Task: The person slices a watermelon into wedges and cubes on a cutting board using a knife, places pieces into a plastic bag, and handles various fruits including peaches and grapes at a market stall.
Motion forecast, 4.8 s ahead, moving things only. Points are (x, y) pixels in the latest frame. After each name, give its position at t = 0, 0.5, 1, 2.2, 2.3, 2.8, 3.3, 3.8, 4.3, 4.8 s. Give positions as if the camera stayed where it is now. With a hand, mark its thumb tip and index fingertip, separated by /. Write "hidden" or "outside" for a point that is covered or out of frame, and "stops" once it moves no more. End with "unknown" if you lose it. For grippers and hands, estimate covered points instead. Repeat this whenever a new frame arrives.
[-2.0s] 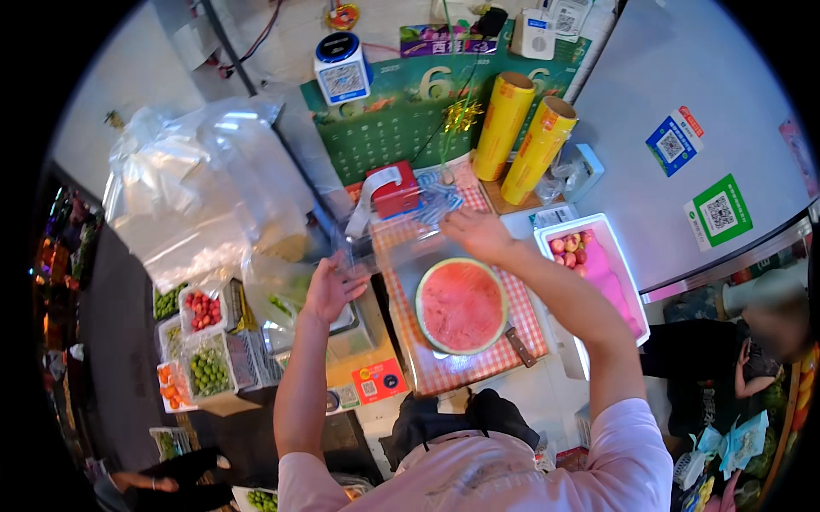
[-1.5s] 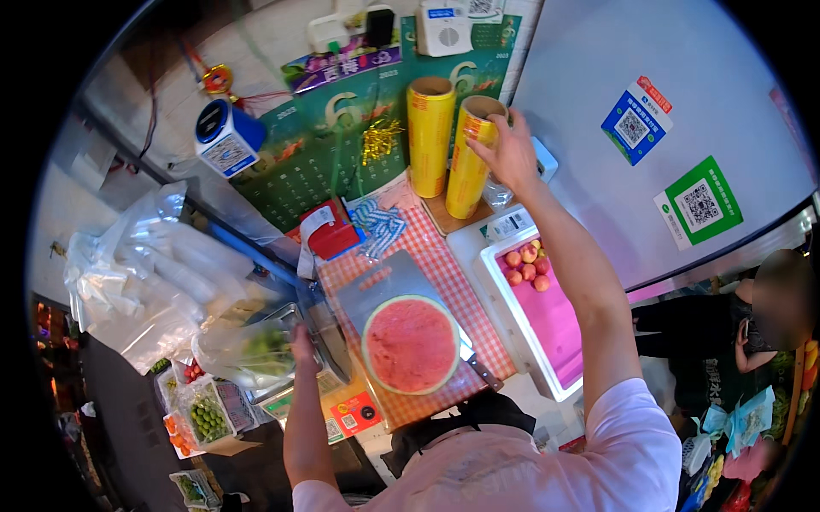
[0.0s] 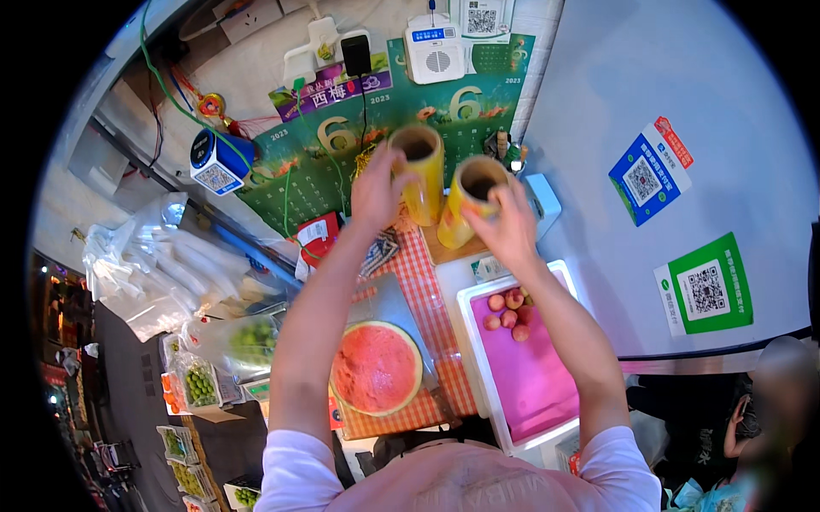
yellow cling film roll: (469, 202) (457, 186) stops
light blue glove box: (542, 205) (542, 200) (543, 196) (532, 288) (529, 293) (539, 310) (539, 310) (526, 306) (549, 225) (529, 242)
left hand: (411, 176)/(400, 159) (403, 142)/(403, 117) (390, 251)/(383, 247) (464, 252)/(463, 253) (467, 258)/(467, 261) (516, 307)/(500, 291) (470, 289)/(475, 297) (441, 312)/(450, 318) (417, 367)/(426, 365) (361, 421)/(368, 403)
right hand: (471, 211)/(496, 200) (504, 178)/(529, 154) (537, 213)/(558, 205) (559, 289)/(574, 287) (558, 294)/(579, 285) (540, 291)/(535, 287) (578, 282)/(573, 289) (512, 331)/(519, 314) (522, 245)/(520, 235) (432, 374)/(422, 365)

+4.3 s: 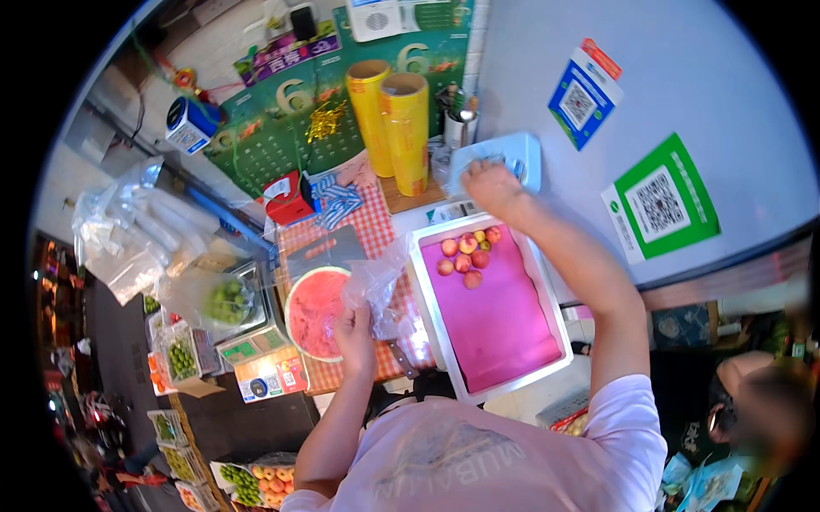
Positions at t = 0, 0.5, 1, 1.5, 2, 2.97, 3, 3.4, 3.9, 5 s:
left hand: (361, 303)/(372, 302) (304, 354)/(313, 338) (243, 410)/(251, 394) (219, 423)/(226, 423) (225, 418)/(233, 418) (249, 362)/(267, 348) (249, 361)/(268, 345) (237, 374)/(248, 351) (268, 360)/(269, 352) (214, 395)/(235, 374)
right hand: (475, 190)/(474, 180) (371, 305)/(367, 301) (252, 394)/(259, 391) (230, 397)/(232, 394) (245, 394)/(250, 394) (276, 379)/(272, 372) (279, 378)/(274, 371) (286, 384)/(285, 381) (241, 388)/(235, 385) (267, 414)/(265, 411)

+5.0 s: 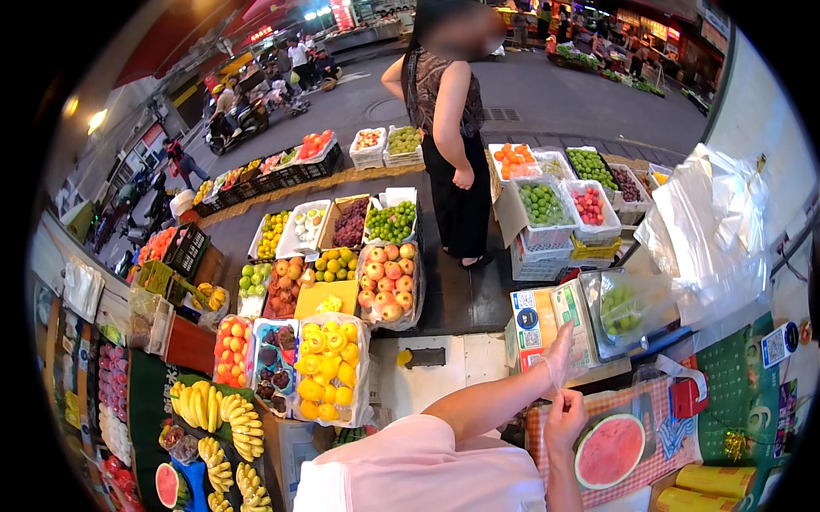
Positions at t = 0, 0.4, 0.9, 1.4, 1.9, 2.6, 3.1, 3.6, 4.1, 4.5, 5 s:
watermelon half: (610, 451) (610, 451) (610, 451) (610, 451) (610, 451) (609, 446) (581, 461) stops
kitchen knife: hidden (582, 493) (575, 489) (593, 502) (600, 494) (594, 491) (588, 505) outside (594, 501) hidden hidden
left hand: (572, 316)/(575, 331) (552, 350)/(559, 362) (612, 387)/(599, 387) (637, 389)/(632, 393) (596, 413)/(583, 419) (611, 414)/(592, 424) (583, 428)/(564, 437) (583, 434)/(569, 430) (571, 417)/(570, 418) (572, 382)/(565, 397) (574, 385)/(564, 399)
right hand: (557, 396)/(560, 394) (569, 457)/(571, 453) (559, 485)/(565, 494) (565, 502)/(565, 502) (575, 490)/(571, 491) (572, 480)/(576, 477) (552, 493)/(548, 494) (557, 511)/(550, 511) (578, 496)/(569, 490) (574, 490)/(566, 483) (600, 435)/(589, 431)

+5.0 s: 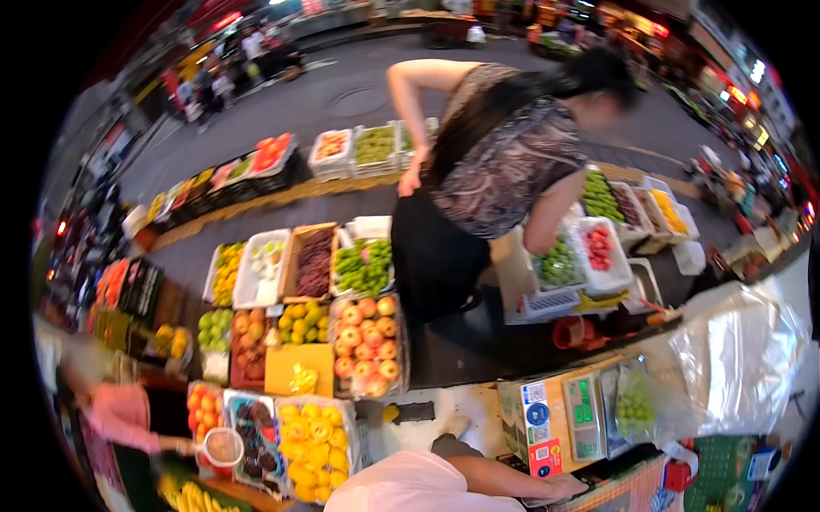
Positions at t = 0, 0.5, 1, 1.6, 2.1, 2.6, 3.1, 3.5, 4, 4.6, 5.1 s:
watermelon half: (602, 509) (602, 509) (602, 509) (602, 509) (602, 509) (602, 509) (602, 509) (602, 509) outside stops
grey cutting board: (628, 490) (628, 490) (628, 490) (628, 490) (616, 506) (615, 508) (622, 509) (622, 509) outside outside outside
clear plastic container: (656, 497) (656, 497) (656, 497) (656, 497) (656, 497) (656, 497) (643, 480) stops
left hand: (588, 487)/(575, 491) (578, 461)/(567, 468) (577, 479)/(562, 486) (580, 501)/(573, 504) (589, 495)/(582, 502) (625, 491)/(615, 486) (639, 457)/(634, 462) (621, 487)/(609, 482) (603, 511)/(597, 509) outside outside
right hand: outside (626, 488)/(615, 489) outside outside outside outside outside outside outside outside outside

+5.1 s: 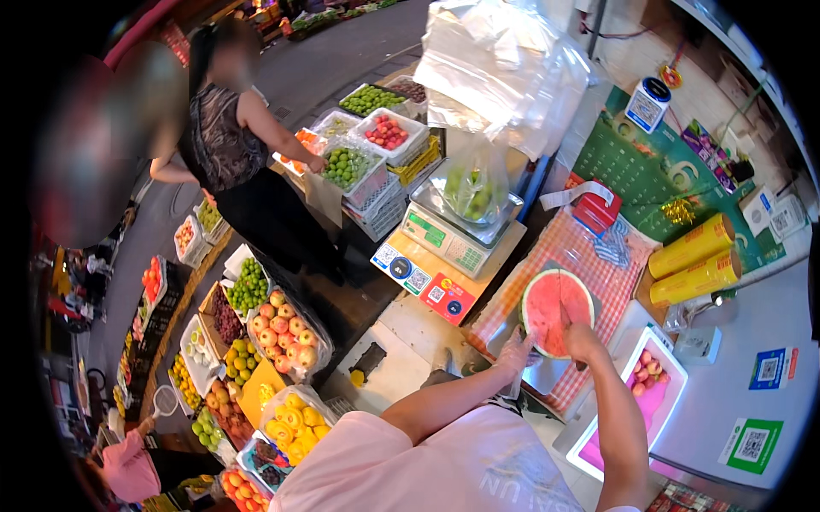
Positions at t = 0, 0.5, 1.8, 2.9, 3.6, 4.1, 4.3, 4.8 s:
watermelon half: (557, 311) (557, 313) (568, 311) (569, 311) (571, 313) (584, 322) hidden hidden
kitchen knife: (564, 314) (567, 341) (564, 357) (562, 355) (552, 353) (556, 349) (558, 348) (564, 332)
left hand: (532, 334)/(520, 328) (533, 335)/(520, 329) (538, 324)/(528, 316) (519, 340)/(523, 346) (535, 307)/(527, 303) (553, 318)/(547, 312) (526, 291)/(528, 301) (526, 329)/(516, 304)
right hand: (566, 332)/(567, 350) (577, 374)/(583, 383) (556, 362)/(563, 365) (551, 358)/(553, 359) (544, 355)/(546, 358) (559, 370)/(561, 372) (555, 360)/(548, 375) (554, 365)/(556, 373)

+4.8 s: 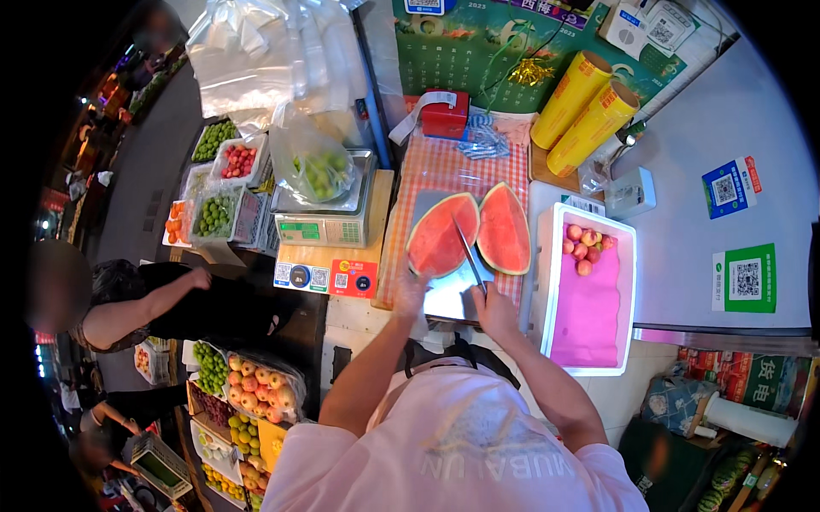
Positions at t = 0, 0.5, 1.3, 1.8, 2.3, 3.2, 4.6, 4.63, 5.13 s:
watermelon wedge: (442, 236) (441, 237) (434, 235) (424, 257) stops
kitchen knife: (469, 253) (462, 245) (456, 240) (462, 253) (431, 265) (442, 301) (443, 258) (443, 257) (430, 274)
left hand: (431, 270)/(410, 251) (421, 264)/(408, 242) (410, 256)/(402, 233) (419, 285)/(410, 269) (421, 287)/(415, 276) (422, 279)/(412, 269) (406, 276)/(396, 266) (409, 277)/(400, 268) (423, 282)/(414, 275)
right hand: (474, 291)/(484, 297) (474, 277)/(488, 279) (462, 262)/(471, 269) (468, 283)/(478, 291) (432, 282)/(443, 291) (449, 321)/(457, 331) (450, 286)/(461, 292) (449, 286)/(460, 292) (435, 290)/(446, 295)

